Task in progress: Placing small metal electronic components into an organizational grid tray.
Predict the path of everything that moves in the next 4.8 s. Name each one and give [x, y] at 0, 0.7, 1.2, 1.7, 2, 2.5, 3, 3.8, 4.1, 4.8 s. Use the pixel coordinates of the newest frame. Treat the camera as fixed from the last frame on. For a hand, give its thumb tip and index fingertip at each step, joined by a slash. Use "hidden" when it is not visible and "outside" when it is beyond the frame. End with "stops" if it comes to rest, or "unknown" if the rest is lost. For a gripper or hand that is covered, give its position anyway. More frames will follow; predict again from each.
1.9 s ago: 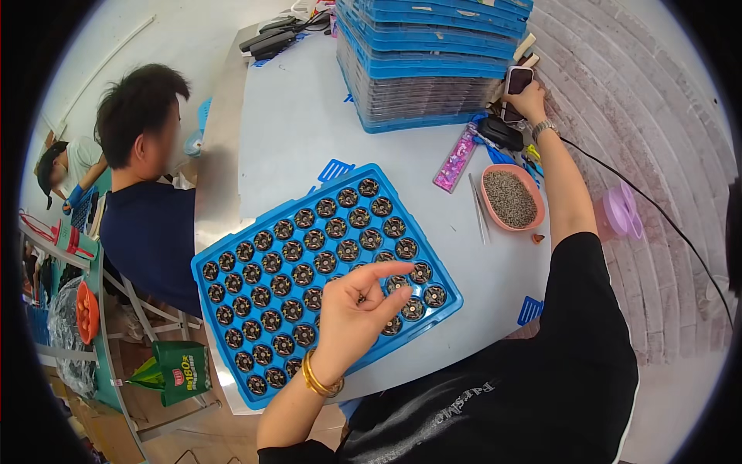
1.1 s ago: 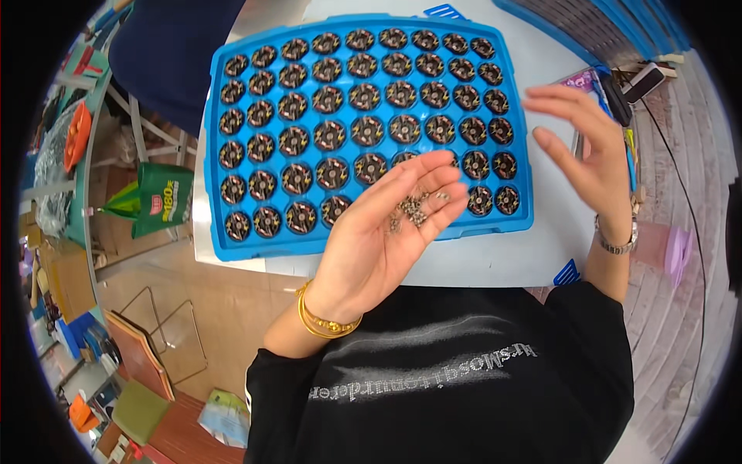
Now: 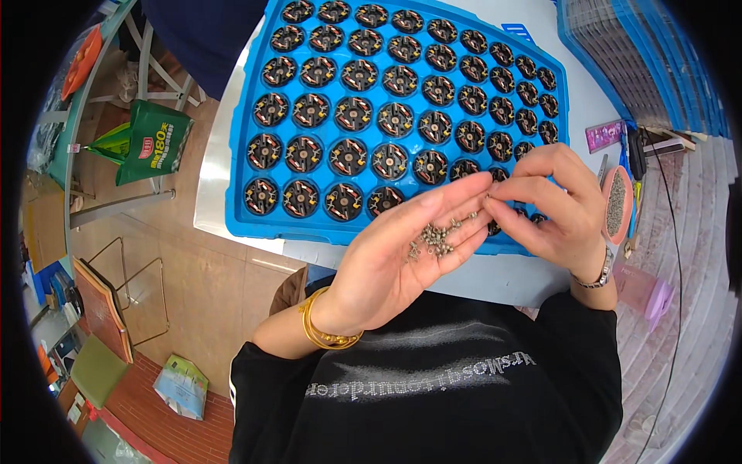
blue grid tray of round black parts: [408, 123] [408, 123] [408, 123] [411, 121] [445, 143] [454, 163] stops
handful of small metal components: [434, 239] [414, 254] [342, 250] [223, 179] [266, 226] [263, 250] [380, 239] [394, 243] [393, 239] [392, 236]
left hand: [425, 183]/[474, 178] [411, 209]/[458, 198] [322, 208]/[390, 206] [194, 144]/[215, 128] [236, 184]/[260, 170] [232, 195]/[248, 182] [356, 188]/[419, 167] [382, 192]/[449, 187] [379, 188]/[449, 183] [364, 190]/[437, 177]
right hand: [495, 197]/[504, 186] [474, 226]/[475, 213] [477, 111]/[481, 103] [449, 4]/[437, 11] [481, 24]/[463, 30] [520, 120]/[513, 107] [499, 206]/[503, 199] [506, 121]/[506, 112] [528, 91]/[528, 80] [541, 175]/[543, 167]

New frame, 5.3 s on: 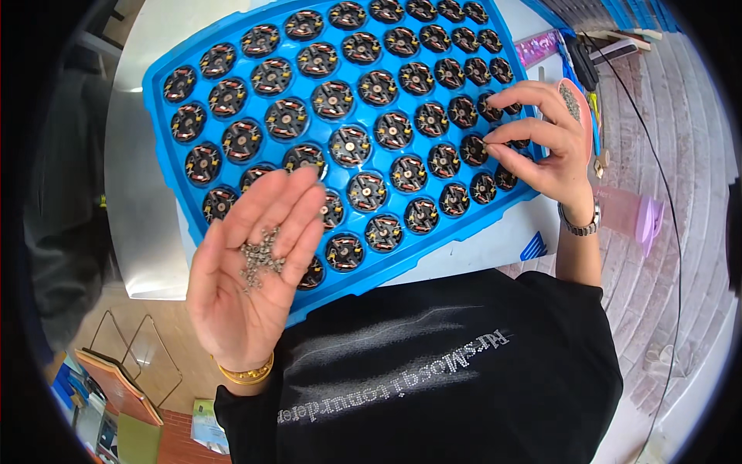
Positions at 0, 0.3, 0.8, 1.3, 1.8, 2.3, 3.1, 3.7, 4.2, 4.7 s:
handful of small metal components: [260, 258] [241, 256] [183, 237] [333, 252] [325, 245] [321, 244] [321, 233] [320, 232] [332, 232] [384, 235]
left hand: [205, 223]/[274, 169] [189, 222]/[248, 167] [136, 205]/[185, 150] [274, 209]/[368, 182] [270, 205]/[358, 173] [277, 210]/[361, 184] [289, 200]/[371, 173] [273, 199]/[362, 168] [259, 178]/[368, 138] [309, 163]/[420, 146]
right hand: [496, 150]/[497, 139] [540, 128]/[541, 119] [528, 156]/[531, 147] [507, 137]/[509, 128] [496, 89]/[498, 81] [471, 47]/[469, 38] [455, 31]/[451, 22] [457, 37]/[445, 24] [469, 42]/[456, 25] [423, 201]/[419, 186]

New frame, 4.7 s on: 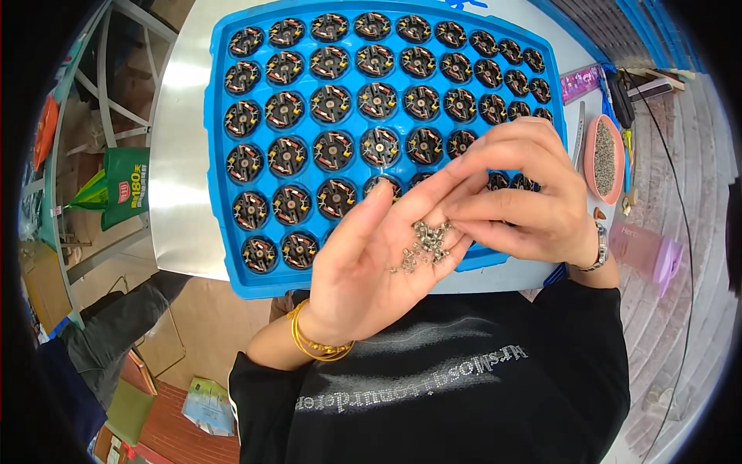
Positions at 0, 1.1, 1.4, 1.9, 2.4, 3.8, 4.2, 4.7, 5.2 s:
handful of small metal components: [425, 245] [414, 238] [406, 232] [408, 229] [412, 233] stops
left hand: [366, 167]/[467, 166] [376, 176]/[454, 167] [356, 170]/[445, 154] [346, 168]/[442, 151] [345, 170]/[445, 151] [374, 191]/[450, 161] unknown
right hand: [463, 218]/[463, 203] [514, 91]/[508, 81] [516, 100]/[507, 85] [466, 199]/[458, 181] [462, 213]/[458, 200] [472, 191]/[474, 175] [522, 126]/[521, 114] [523, 133]/[511, 117] [453, 217]/[441, 201]

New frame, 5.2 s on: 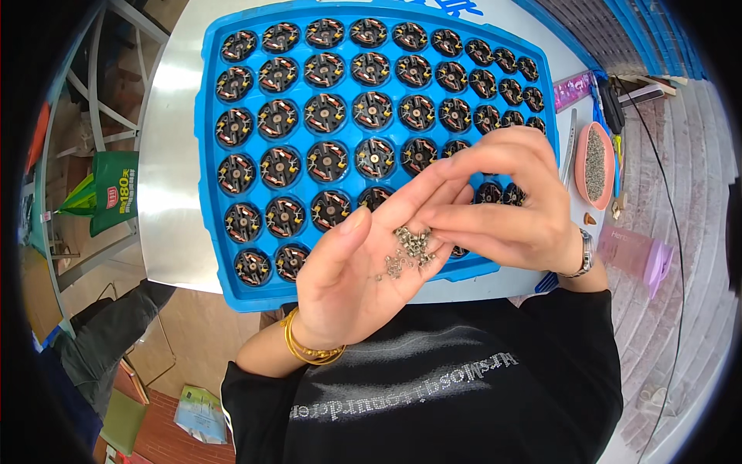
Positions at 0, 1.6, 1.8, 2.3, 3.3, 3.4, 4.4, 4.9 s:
handful of small metal components: [409, 249] [404, 246] [402, 246] [395, 238] [401, 240] [403, 241] [406, 237] [422, 213]
left hand: [351, 196]/[447, 165] [375, 195]/[447, 164] [363, 193]/[442, 161] [334, 183]/[429, 146] unknown
right hand: [448, 227]/[436, 212] [473, 52]/[475, 44] [476, 59]/[471, 47] [464, 171]/[448, 145] [466, 196]/[470, 183] [475, 169]/[483, 159] [481, 89]/[479, 77] [506, 134]/[501, 116]

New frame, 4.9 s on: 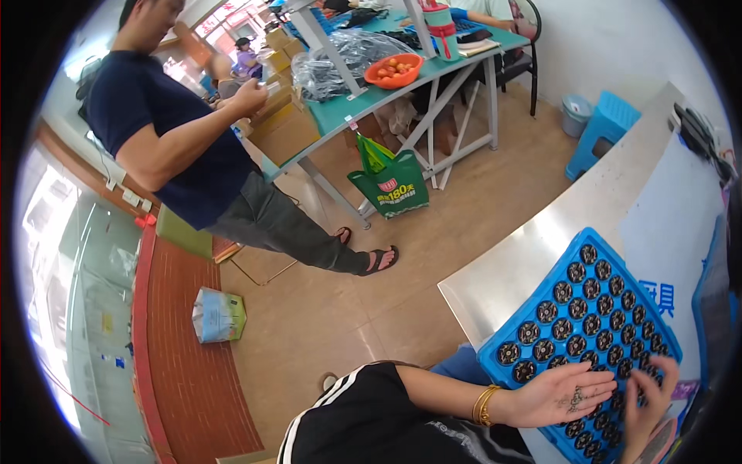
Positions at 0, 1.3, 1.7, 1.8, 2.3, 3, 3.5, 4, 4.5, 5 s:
right hand: [634, 390]/[640, 377] [609, 392]/[618, 386] [610, 393]/[618, 385] [611, 392]/[618, 384] [613, 388]/[621, 383] [651, 373]/[656, 370] [624, 379]/[628, 375] [629, 381]/[633, 368] [595, 401]/[601, 392] [607, 400]/[614, 394]

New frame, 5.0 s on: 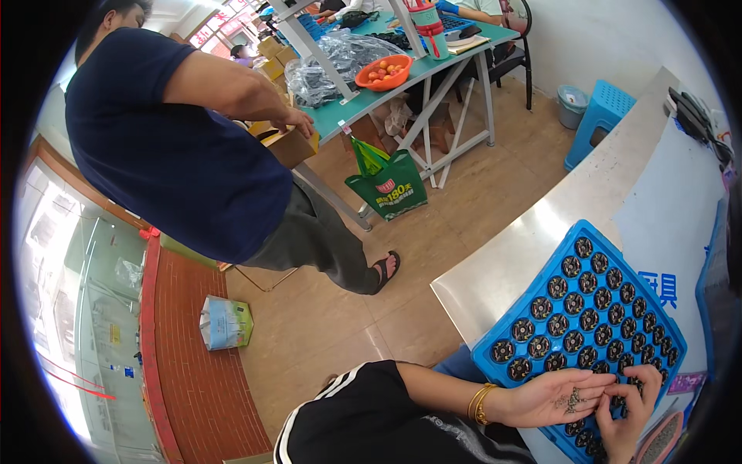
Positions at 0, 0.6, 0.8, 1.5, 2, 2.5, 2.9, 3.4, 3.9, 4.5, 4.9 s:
left hand: [585, 372]/[613, 379] [578, 359]/[606, 366] unknown
right hand: [607, 397]/[614, 391] [604, 393]/[613, 383] [603, 395]/[611, 386] [603, 390]/[611, 387] [616, 406]/[621, 397] [614, 399]/[616, 389] [600, 407]/[609, 392] [596, 401]/[604, 390] [619, 409]/[626, 401] [593, 420]/[598, 415] [599, 415]/[607, 406]

